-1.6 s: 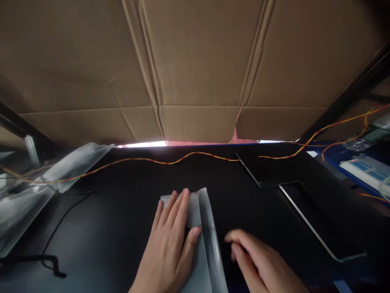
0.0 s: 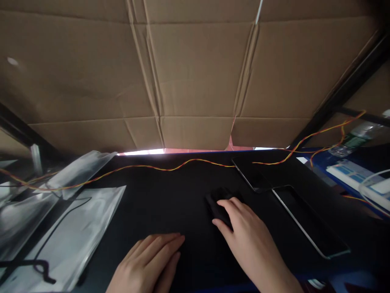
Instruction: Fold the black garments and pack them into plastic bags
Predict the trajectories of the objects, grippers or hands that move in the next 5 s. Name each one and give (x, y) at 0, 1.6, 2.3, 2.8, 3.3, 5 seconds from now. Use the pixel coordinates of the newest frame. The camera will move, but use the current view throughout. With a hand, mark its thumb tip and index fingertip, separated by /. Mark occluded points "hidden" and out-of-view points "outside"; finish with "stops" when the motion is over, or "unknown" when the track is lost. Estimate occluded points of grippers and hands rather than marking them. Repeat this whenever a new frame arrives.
black garment: (227, 224) hidden (201, 235) (201, 232) (200, 235) (202, 240)
right hand: (217, 217)/(213, 206) (249, 222)/(240, 212) (231, 281)/(215, 236) (225, 221)/(224, 191) (227, 223)/(225, 190) (263, 236)/(247, 221)

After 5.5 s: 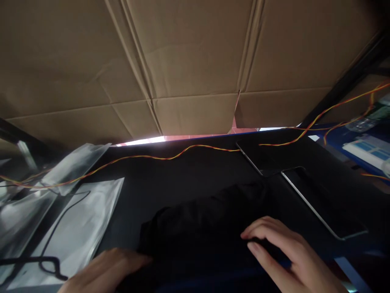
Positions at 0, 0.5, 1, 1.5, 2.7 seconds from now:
black garment: (207, 230) (206, 227) (213, 226) (204, 221) (217, 217)
right hand: (250, 238)/(244, 239) (223, 242)/(207, 229) (272, 211)/(280, 207) (232, 222)/(216, 208) (254, 207)/(258, 204)

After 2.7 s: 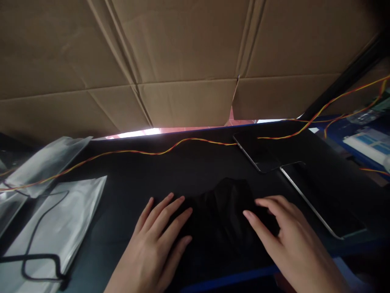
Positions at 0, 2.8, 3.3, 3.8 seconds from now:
translucent plastic bag: (54, 230) (159, 233) (170, 234) (134, 236)
black garment: (210, 220) (209, 230) (209, 230) (201, 241)
right hand: (251, 209)/(255, 204) (175, 260)/(178, 271) (185, 247)/(207, 270) (200, 290)/(189, 254)

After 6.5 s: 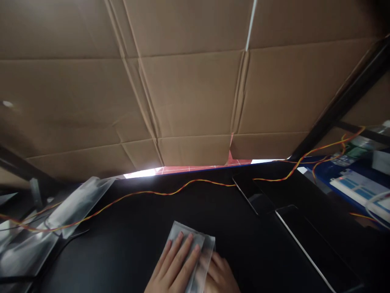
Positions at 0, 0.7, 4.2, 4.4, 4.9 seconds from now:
translucent plastic bag: (189, 260) (185, 268) (115, 262) stops
left hand: outside/(200, 250) outside/(202, 240) (190, 280)/(200, 251) (202, 265)/(205, 234) (202, 265)/(205, 235)
right hand: (192, 274)/(183, 265) (197, 284)/(189, 253) (231, 261)/(222, 238) (220, 267)/(214, 235) (222, 268)/(214, 235)

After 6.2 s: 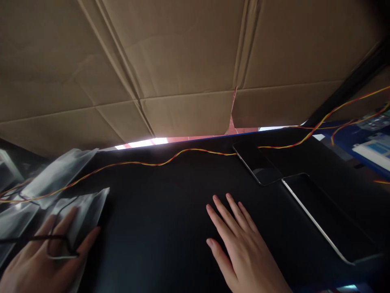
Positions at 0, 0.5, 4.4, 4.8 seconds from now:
translucent plastic bag: (133, 241) (170, 244) (43, 241) (43, 241)
black garment: hidden hidden (198, 237) (201, 246)
right hand: (212, 238)/(207, 207) (215, 237)/(208, 210) (250, 220)/(247, 223) (248, 185)/(249, 191)

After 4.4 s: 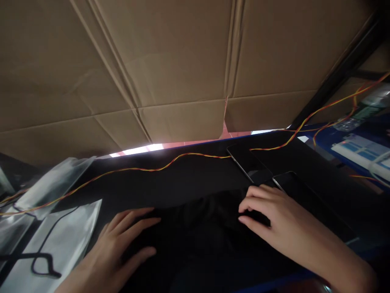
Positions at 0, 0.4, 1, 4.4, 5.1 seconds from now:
black garment: (198, 236) (201, 241) (197, 231) (200, 237) (208, 234)
left hand: (147, 243)/(153, 223) (149, 211)/(148, 199) (172, 286)/(181, 230) (180, 292)/(184, 241) (161, 248)/(171, 224)
right hand: (245, 216)/(243, 219) (242, 184)/(243, 190) (231, 244)/(211, 215) (233, 249)/(214, 247) (263, 218)/(270, 214)

